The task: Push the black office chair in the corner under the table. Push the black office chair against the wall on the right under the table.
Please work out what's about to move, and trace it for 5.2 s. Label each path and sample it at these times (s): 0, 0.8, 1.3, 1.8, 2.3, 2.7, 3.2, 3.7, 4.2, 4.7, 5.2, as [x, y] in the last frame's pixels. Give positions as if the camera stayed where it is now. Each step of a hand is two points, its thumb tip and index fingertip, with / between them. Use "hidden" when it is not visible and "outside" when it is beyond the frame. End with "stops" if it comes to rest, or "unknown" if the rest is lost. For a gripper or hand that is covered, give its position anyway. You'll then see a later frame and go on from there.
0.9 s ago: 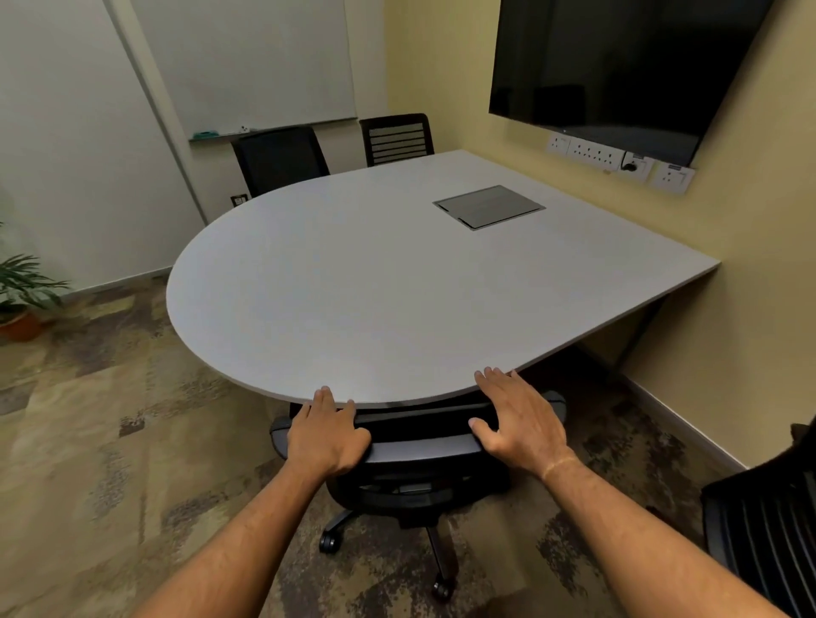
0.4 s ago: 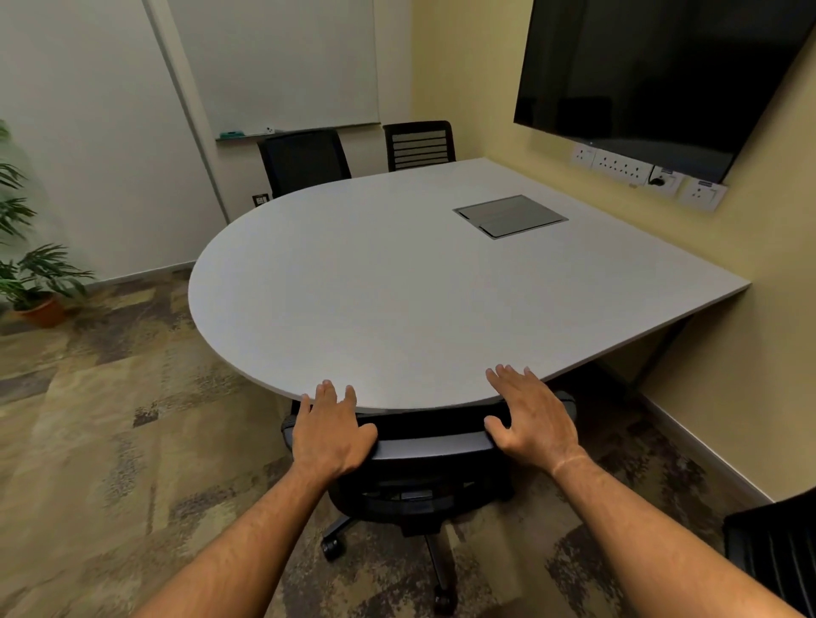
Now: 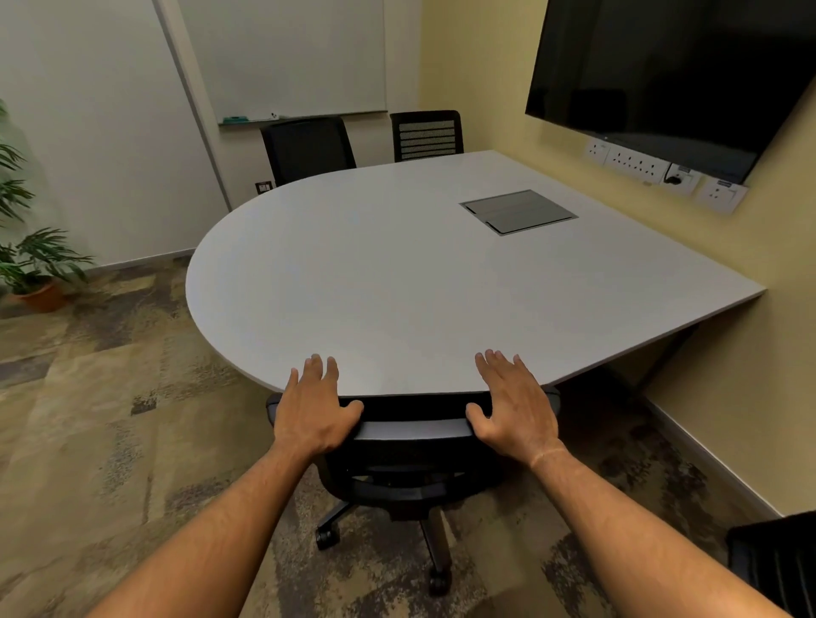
black office chair with smooth gray top rail: [411, 459] [501, 414] stops
black office chair with slatted back and perforated top: [780, 563] [780, 563] [780, 563] [780, 563] [780, 563] outside outside outside outside outside outside
left hand: [358, 396]/[329, 351] [376, 389]/[344, 339] [467, 382]/[453, 316] [758, 451]/[747, 371] outside outside outside outside outside outside/[808, 473] outside/[749, 393]
right hand: [468, 404]/[481, 354] [469, 389]/[491, 337] [552, 398]/[601, 345] outside outside outside outside outside outside outside outside

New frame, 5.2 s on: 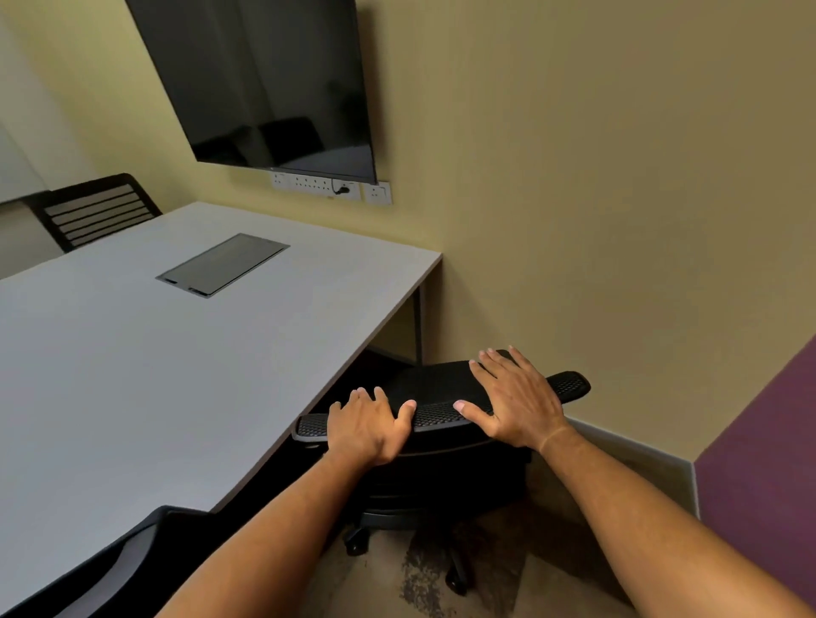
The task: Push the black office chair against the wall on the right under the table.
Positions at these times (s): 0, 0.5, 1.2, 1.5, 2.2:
black office chair with slatted back and perforated top: [440, 452] [432, 402] [422, 356] [418, 347] [407, 324]
left hand: [409, 398]/[373, 390] [410, 354]/[366, 348] [406, 308]/[364, 313] [403, 297]/[361, 304] [396, 272]/[356, 276]
right hand: [456, 398]/[478, 362] [447, 340]/[455, 314] [430, 293]/[423, 271] [425, 282]/[414, 260] [408, 262]/[396, 245]

